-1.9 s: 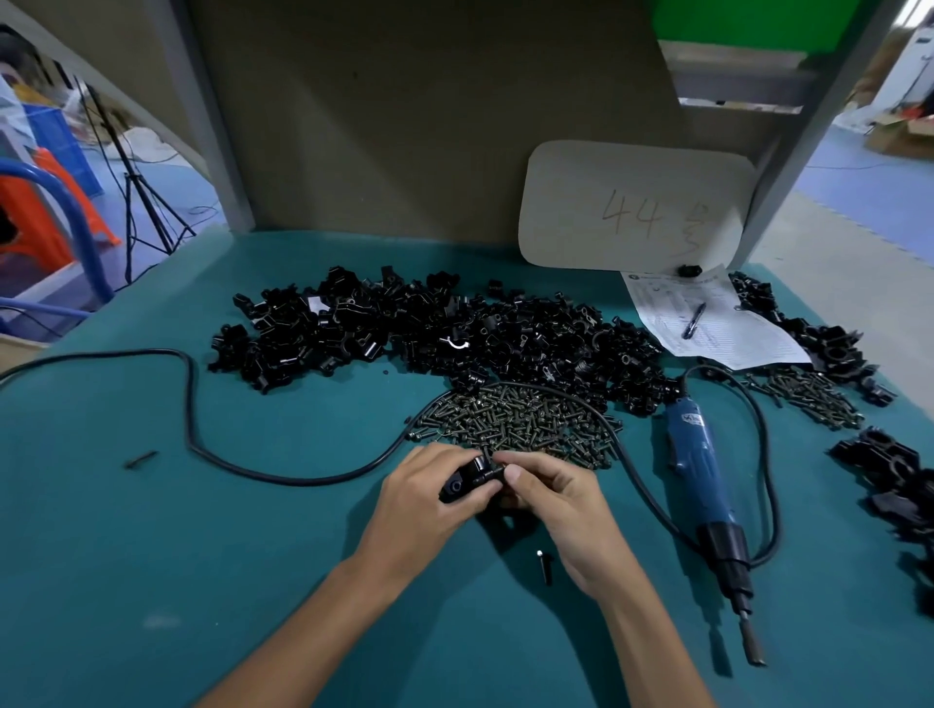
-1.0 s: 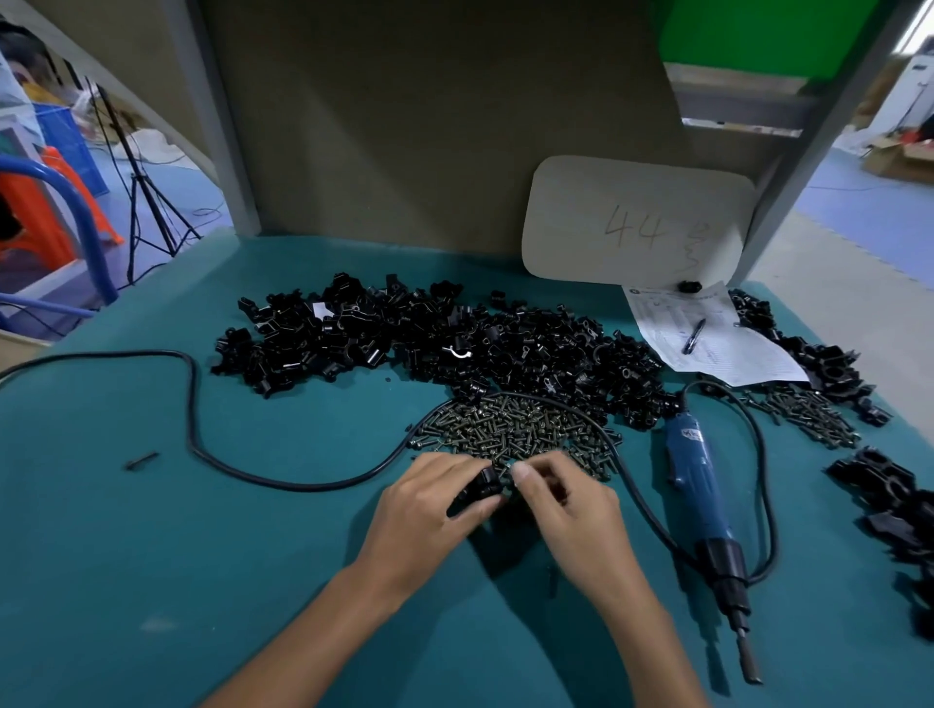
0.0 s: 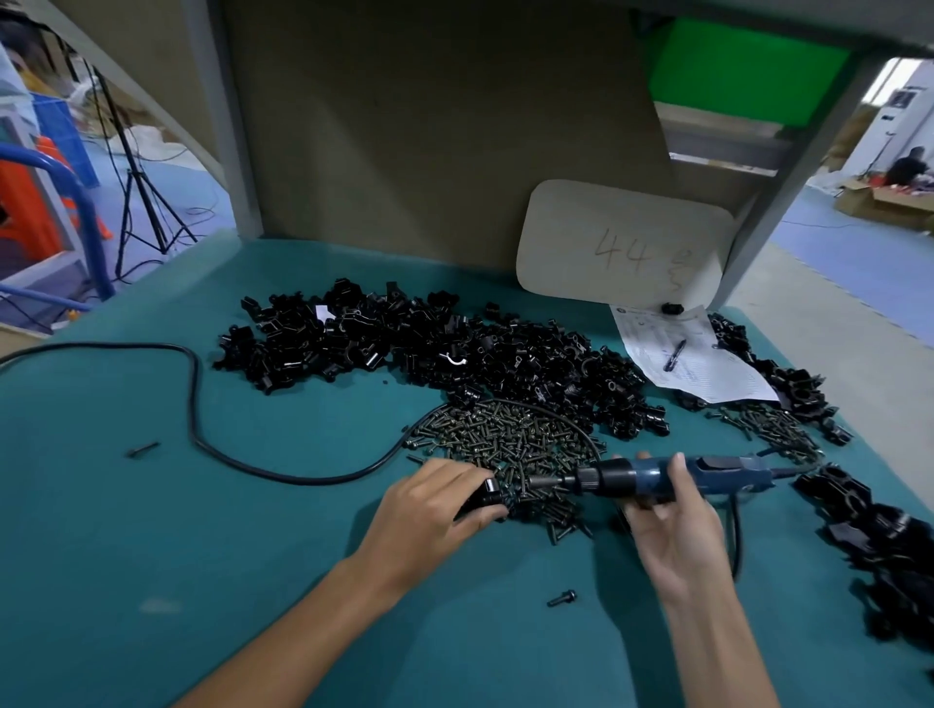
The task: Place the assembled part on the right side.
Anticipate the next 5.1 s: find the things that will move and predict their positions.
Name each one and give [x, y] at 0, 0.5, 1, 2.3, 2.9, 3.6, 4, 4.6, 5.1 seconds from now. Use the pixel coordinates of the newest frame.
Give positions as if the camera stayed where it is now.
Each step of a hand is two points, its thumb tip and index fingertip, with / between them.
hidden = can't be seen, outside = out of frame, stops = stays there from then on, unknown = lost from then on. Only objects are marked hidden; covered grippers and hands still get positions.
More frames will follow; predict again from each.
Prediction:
blue electric screwdriver: [664, 477] [641, 481] [643, 493] [653, 482] [653, 483] [650, 473] [642, 479] [641, 479] [652, 484]
black plastic clamp assembly: [480, 498] [481, 500] [484, 503] [453, 541] [443, 489] [469, 487] [484, 504] stops
left hand: [498, 507]/[484, 477] [500, 513]/[488, 486] [501, 519]/[491, 486] [500, 513]/[463, 499] [468, 471]/[466, 476] [496, 494]/[487, 466] [507, 508]/[489, 500] [512, 519]/[492, 501] [510, 510]/[489, 502]
right hand: [667, 457]/[660, 457] [646, 461]/[636, 460] [689, 470]/[644, 459] [701, 458]/[655, 454] [653, 455]/[660, 448] [660, 448]/[654, 445] [676, 448]/[650, 452] [674, 450]/[657, 453] [671, 453]/[671, 450]

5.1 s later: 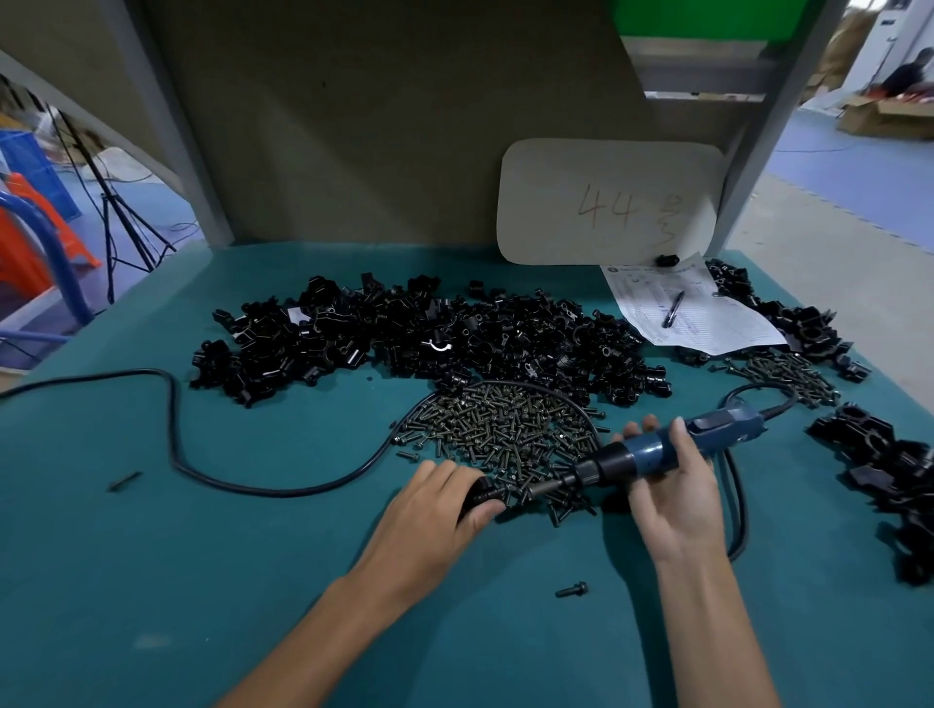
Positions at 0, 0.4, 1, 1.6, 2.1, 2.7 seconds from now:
blue electric screwdriver: [652, 453] [658, 456] [676, 467] [650, 483] stops
left hand: [502, 499]/[484, 491] [499, 495]/[480, 490] [499, 494]/[483, 486] [498, 499]/[485, 479] [501, 504]/[491, 475] [504, 503]/[492, 470]
right hand: [670, 416]/[672, 412] [661, 423]/[679, 420] [645, 437]/[692, 430] [508, 482]/[497, 477] [506, 491]/[498, 483] [522, 485]/[516, 477]

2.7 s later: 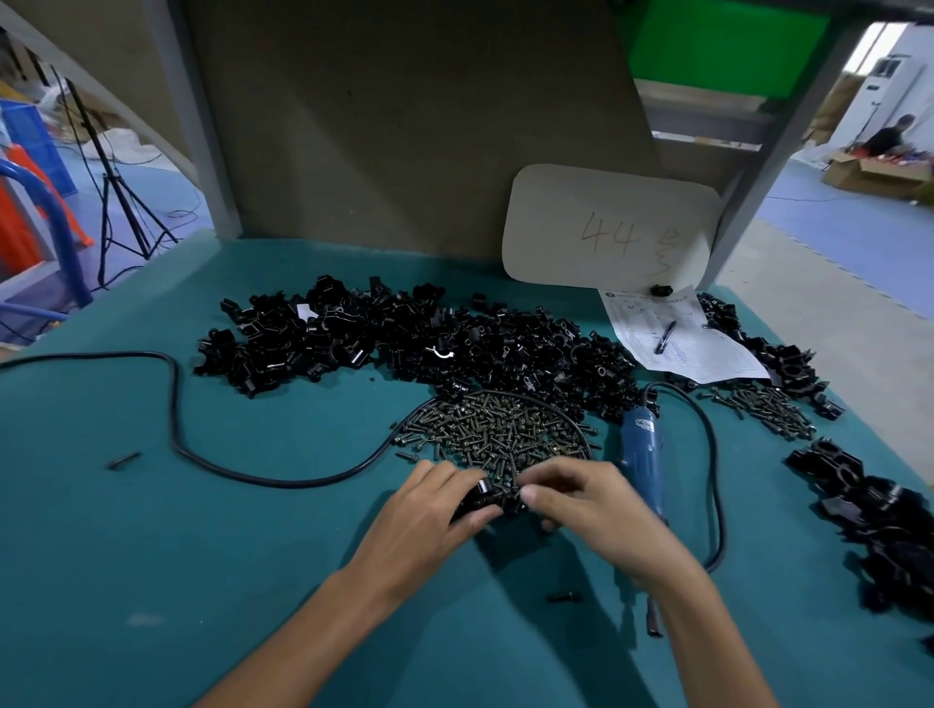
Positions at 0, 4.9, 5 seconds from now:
blue electric screwdriver: [644, 489] [620, 469] [620, 464]
black plastic clamp assembly: [483, 498] [481, 523] [482, 522]
left hand: [502, 507]/[490, 476] [506, 531]/[467, 512] [508, 531]/[469, 515]
right hand: [519, 491]/[514, 483] [661, 427]/[622, 443] [666, 418]/[624, 438]

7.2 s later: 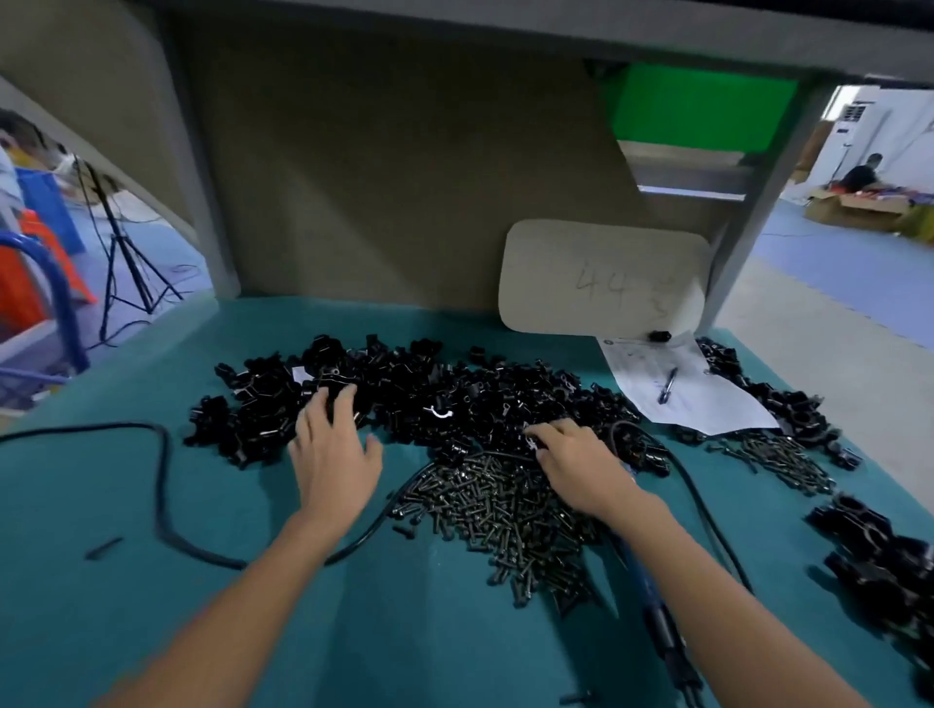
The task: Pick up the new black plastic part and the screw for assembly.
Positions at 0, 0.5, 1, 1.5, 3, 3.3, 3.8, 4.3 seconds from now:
black plastic clamp half: hidden hidden hidden [406, 466] [466, 536] stops
black plastic clamp half: hidden hidden hidden [525, 500] [502, 534] [493, 534] [499, 532] [490, 537]
left hand: [369, 437]/[349, 390] [368, 390]/[343, 367] [375, 424]/[373, 430] [400, 427]/[414, 423] [482, 538]/[479, 511] [479, 536]/[479, 514] [488, 543]/[493, 517] [478, 544]/[481, 509]
right hand: [540, 449]/[529, 426] [529, 424]/[533, 417] [528, 423]/[526, 417] [545, 485]/[517, 500] [513, 532]/[499, 509] [503, 535]/[494, 509] [509, 537]/[499, 506] [497, 547]/[492, 524]

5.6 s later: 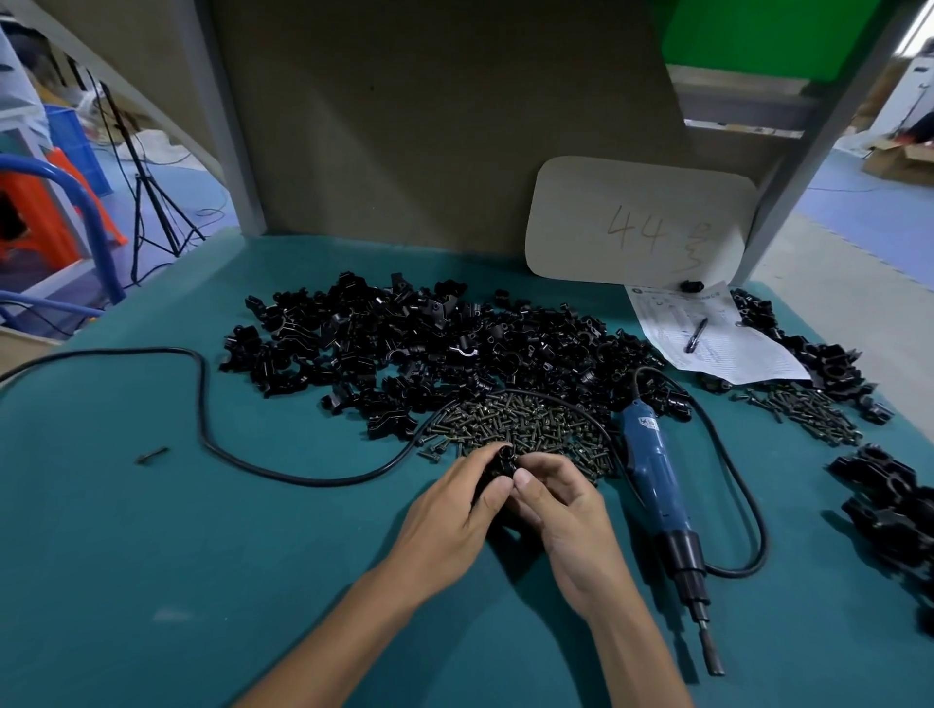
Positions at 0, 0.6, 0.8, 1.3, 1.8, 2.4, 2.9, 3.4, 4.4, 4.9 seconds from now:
blue electric screwdriver: [667, 507] [667, 507] [667, 507] [667, 507] [667, 507] [667, 507] [667, 507] [667, 507] [664, 512] [672, 473]
black plastic clamp half: [492, 472] [492, 471] [492, 471] [483, 475] [488, 470] [498, 473] [492, 472] [499, 477] [497, 477] [503, 489]
black plastic clamp half: [506, 464] [507, 464] [507, 464] [492, 466] [498, 462] [510, 466] [502, 466] [510, 471] [507, 469] [514, 482]
dark metal screw: hidden hidden hidden [593, 605] [572, 535] [519, 468] hidden hidden hidden hidden
left hand: [505, 477]/[502, 437] [508, 478]/[503, 439] [510, 476]/[504, 441] [503, 472]/[495, 439] [505, 474]/[498, 439] [508, 477]/[505, 446] [504, 477]/[500, 446] [506, 483]/[503, 458] [508, 479]/[502, 449] [517, 495]/[512, 463]
right hand: [515, 473]/[513, 461] [514, 476]/[513, 463] [515, 476]/[516, 461] [561, 452]/[558, 445] [573, 548]/[580, 558] [527, 466]/[513, 454] [517, 464]/[518, 477] [519, 464]/[536, 497] [629, 487]/[676, 467] [739, 441]/[683, 438]

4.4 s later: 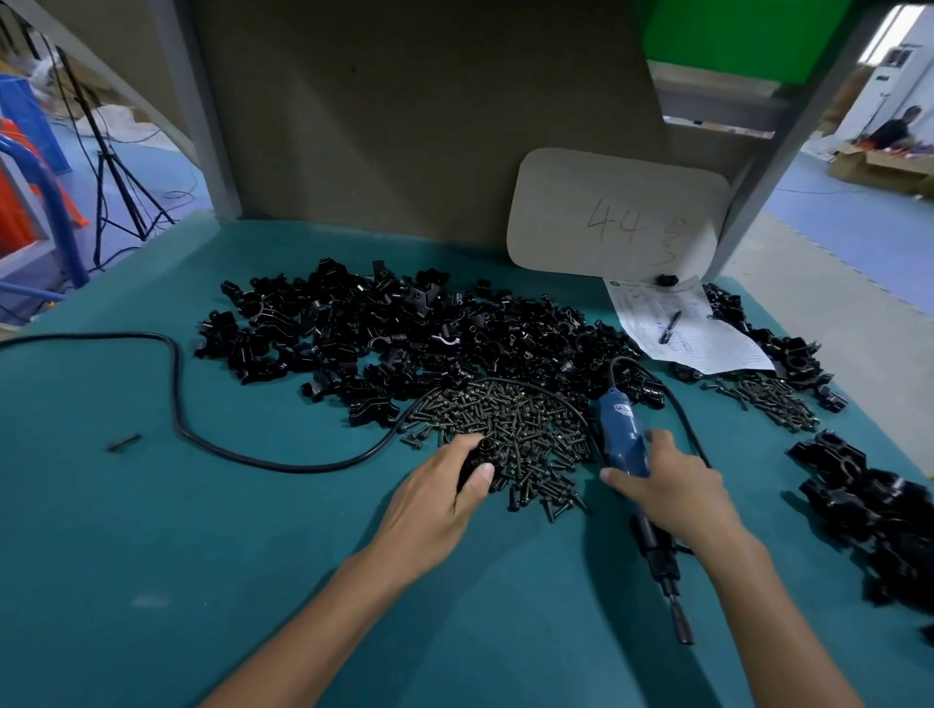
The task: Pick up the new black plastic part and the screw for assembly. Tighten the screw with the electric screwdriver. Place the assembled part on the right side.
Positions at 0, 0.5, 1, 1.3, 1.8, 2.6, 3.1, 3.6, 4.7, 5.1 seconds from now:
blue electric screwdriver: [638, 493] [647, 456] [643, 449] [648, 446] [637, 450] [634, 450] [634, 451] [636, 450] [635, 471] [635, 471]
black plastic clamp half: [479, 461] [485, 473] [488, 475] [488, 476] [488, 475] [490, 472] [491, 471] [491, 470] [449, 459] [454, 462]
black plastic clamp half: [489, 454] [495, 467] [500, 469] [498, 470] [496, 469] [497, 467] [498, 467] [498, 466] [460, 450] [464, 453]
left hand: [490, 463]/[484, 435] [499, 478]/[494, 448] [500, 478]/[495, 457] [499, 478]/[495, 462] [497, 479]/[493, 457] [499, 478]/[490, 449] [500, 481]/[489, 451] [503, 483]/[494, 454] [476, 452]/[455, 416] [478, 455]/[468, 420]
right hand: [605, 470]/[650, 451] [708, 426]/[656, 424] [684, 421]/[644, 428] [688, 422]/[649, 424] [676, 425]/[641, 427] [672, 424]/[633, 427] [675, 432]/[644, 429] [676, 425]/[640, 426] [508, 471]/[496, 459] [516, 426]/[505, 416]

